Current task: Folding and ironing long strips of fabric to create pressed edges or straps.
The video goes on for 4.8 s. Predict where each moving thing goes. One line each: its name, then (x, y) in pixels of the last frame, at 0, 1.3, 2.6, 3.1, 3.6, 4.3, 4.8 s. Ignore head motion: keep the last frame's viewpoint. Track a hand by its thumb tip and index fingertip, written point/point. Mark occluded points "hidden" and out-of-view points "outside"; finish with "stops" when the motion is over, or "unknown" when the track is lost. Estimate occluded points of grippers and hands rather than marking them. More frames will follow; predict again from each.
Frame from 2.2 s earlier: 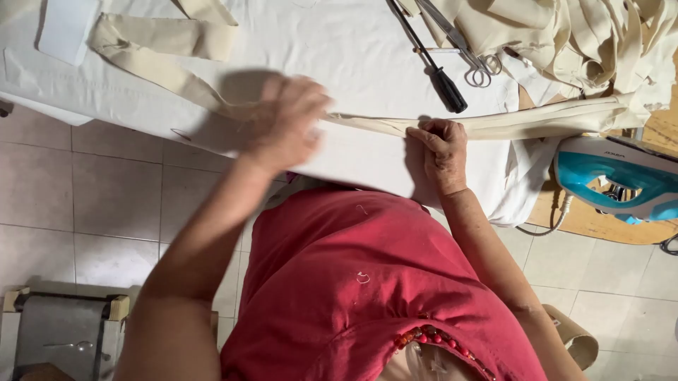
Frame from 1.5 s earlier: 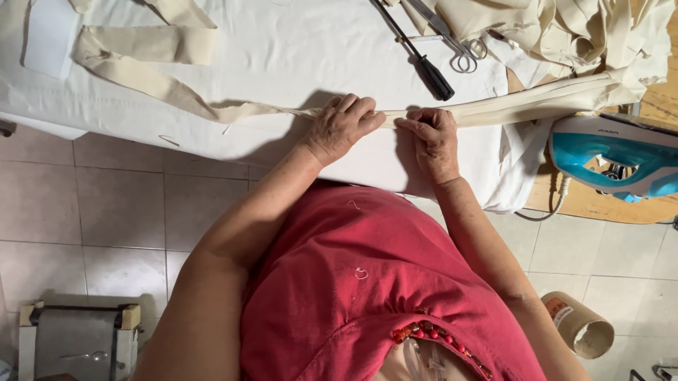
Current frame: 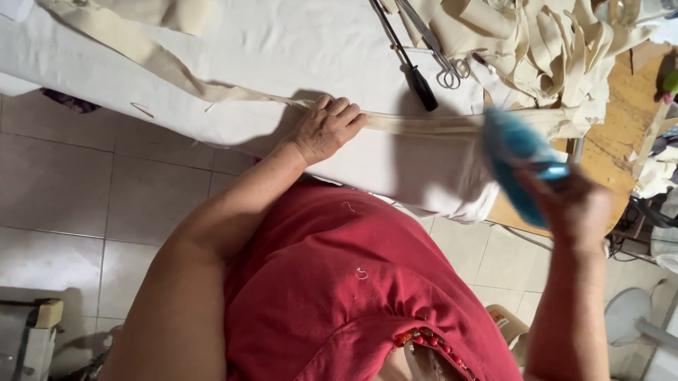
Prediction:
long cream fabric strip: (369, 122) (319, 111) (311, 107) (314, 106) (311, 104) stops
teal and white clothes iron: (524, 167) (426, 141) (403, 130) (391, 125) (385, 122) (376, 117) (387, 132)
left hand: (351, 112)/(357, 116) (309, 109)/(309, 103) (289, 95)/(294, 100) (310, 112)/(298, 100) (295, 91)/(301, 99) (297, 101)/(292, 102) (296, 102)/(292, 101)
right hand: (522, 175)/(550, 185) (416, 144)/(446, 142) (389, 135)/(423, 124) (380, 130)/(414, 117) (373, 126)/(411, 118) (359, 123)/(401, 112) (372, 136)/(412, 125)

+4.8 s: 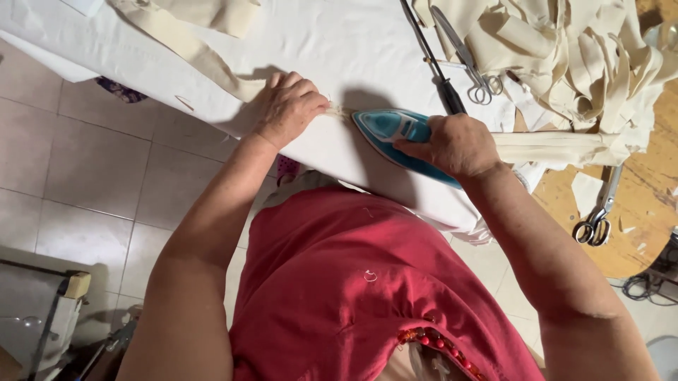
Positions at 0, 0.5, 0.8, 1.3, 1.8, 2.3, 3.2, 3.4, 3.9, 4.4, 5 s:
long cream fabric strip: (337, 111) (332, 108) (332, 110) (341, 111) (336, 107) (340, 109) (391, 128) (394, 128) (392, 127) (381, 124) (374, 124)
teal and white clothes iron: (414, 144) (392, 139) (390, 140) (504, 220) (667, 214) (610, 216) stops
left hand: (327, 108)/(324, 106) (327, 108)/(324, 104) (327, 110)/(323, 106) (329, 114)/(328, 107) (326, 106)/(324, 104) (329, 108)/(325, 104) (370, 128)/(364, 115) (346, 122)/(344, 111) (239, 73)/(237, 72) (358, 125)/(367, 109) (365, 122)/(354, 126)
right hand: (398, 146)/(440, 139) (384, 138)/(418, 138) (384, 138)/(417, 137) (500, 207)/(507, 213) (645, 231)/(622, 227) (531, 180)/(521, 188) (527, 146)/(536, 143) (423, 137)/(421, 130) (419, 137)/(418, 129) (402, 132)/(402, 123) (390, 129)/(392, 126)

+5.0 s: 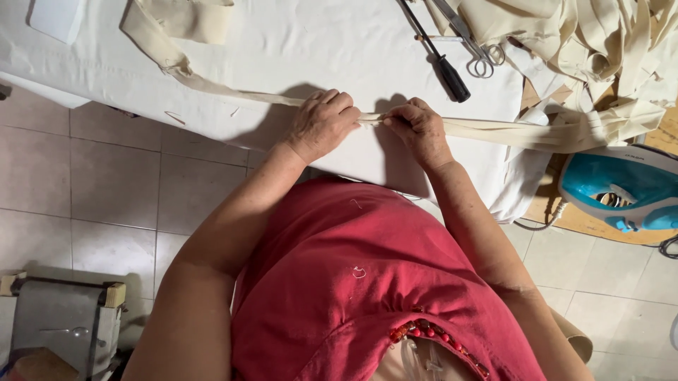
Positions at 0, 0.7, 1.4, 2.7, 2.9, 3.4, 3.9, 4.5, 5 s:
long cream fabric strip: (370, 117) (370, 117) (376, 117) (374, 119) (377, 118) (392, 118) (379, 116) (381, 115) (397, 117)
left hand: (360, 117)/(349, 123) (361, 112)/(353, 111) (372, 115)/(362, 117) (364, 114)/(357, 114) (364, 117)/(360, 114) (377, 119)/(368, 121) (366, 109)/(355, 115) (371, 112)/(362, 113) (378, 111)/(389, 108)
right hand: (387, 120)/(389, 117) (388, 113)/(389, 112) (387, 112)/(388, 114) (389, 121)/(385, 122) (391, 122)/(390, 115) (411, 110)/(407, 108) (393, 121)/(397, 114) (390, 121)/(396, 119) (420, 111)/(421, 99)

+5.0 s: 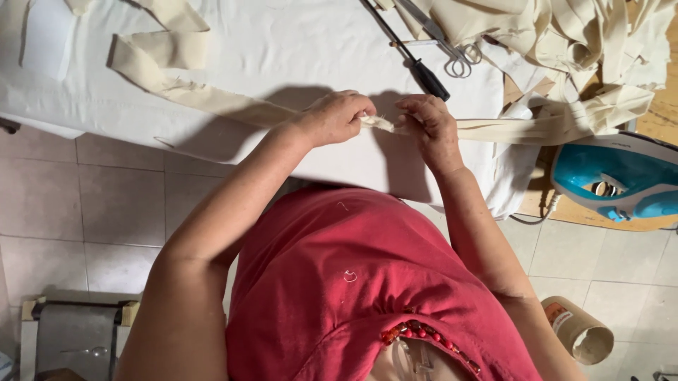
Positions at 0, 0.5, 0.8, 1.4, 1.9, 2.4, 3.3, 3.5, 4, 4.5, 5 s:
long cream fabric strip: (377, 123) (382, 126) (386, 139) (366, 155) (369, 178) (370, 135) (363, 154) (364, 154) (370, 156) (349, 150) (338, 154)
left hand: (358, 118)/(369, 114) (369, 116)/(382, 110) (378, 132)/(367, 107) (368, 171)/(371, 161) (258, 50)/(255, 34) (367, 124)/(363, 123) (361, 133)/(355, 129) (367, 134)/(361, 129) (363, 157)/(355, 147) (341, 164)/(330, 160) (325, 162)/(313, 160)
right hand: (399, 115)/(399, 103) (396, 133)/(391, 129) (402, 139)/(400, 147) (389, 162)/(382, 174) (381, 161)/(381, 191) (375, 129)/(372, 139) (361, 137)/(366, 137) (359, 136)/(363, 146) (365, 123)/(367, 130) (339, 107)/(338, 111) (348, 115)/(331, 115)

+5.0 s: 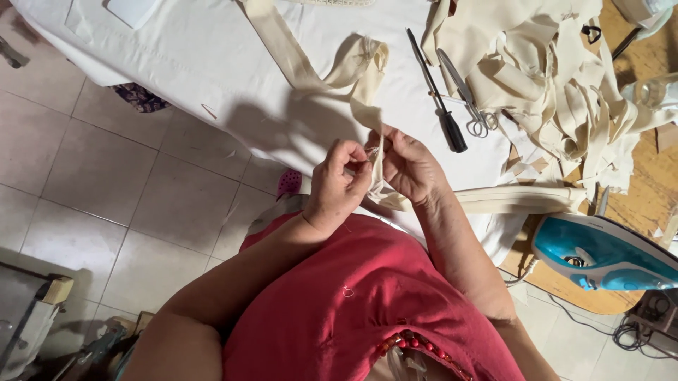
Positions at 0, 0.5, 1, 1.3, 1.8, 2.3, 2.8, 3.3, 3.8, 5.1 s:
long cream fabric strip: (377, 161) (380, 156) (393, 148) (399, 146) (402, 144) (412, 145) (411, 145) (413, 145) (415, 142) (409, 134)
left hand: (366, 163)/(359, 157) (371, 160)/(373, 149) (387, 151)/(389, 152) (404, 154)/(405, 154) (391, 120)/(392, 132) (403, 123)/(402, 137) (405, 125)/(406, 136) (406, 126)/(405, 136) (414, 125)/(411, 135) (426, 146)/(410, 134)
right hand: (394, 131)/(376, 129) (385, 127)/(386, 116) (395, 113)/(402, 81) (387, 114)/(386, 79) (434, 121)/(409, 113) (419, 166)/(431, 157) (424, 166)/(430, 154) (426, 163)/(430, 153) (430, 156)/(431, 155) (428, 151)/(432, 152)

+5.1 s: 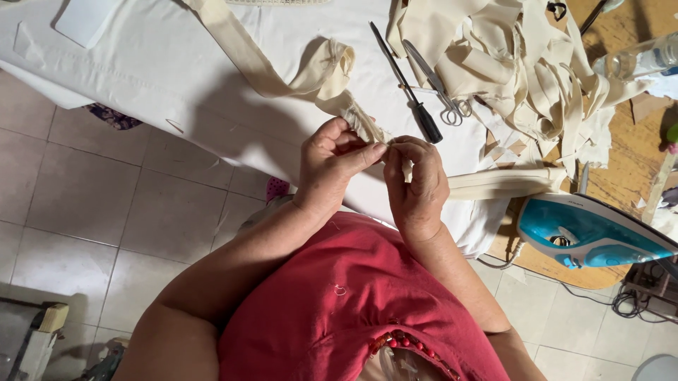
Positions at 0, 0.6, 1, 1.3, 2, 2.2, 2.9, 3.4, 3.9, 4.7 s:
long cream fabric strip: (371, 131) (375, 133) (382, 130) (381, 136) (359, 147) (357, 146) (372, 148) (373, 148) (374, 149) (384, 152)
left hand: (389, 142)/(373, 130) (389, 145)/(376, 134) (392, 147)/(381, 138) (340, 96)/(352, 94) unknown
right hand: (392, 147)/(396, 147) (378, 154)/(388, 139) (394, 143)/(395, 144) (400, 144)/(400, 150) (380, 150)/(384, 152) (380, 150)/(384, 152) (379, 148)/(380, 154) (382, 149)/(383, 156) (381, 149)/(382, 155) (464, 170)/(472, 166)

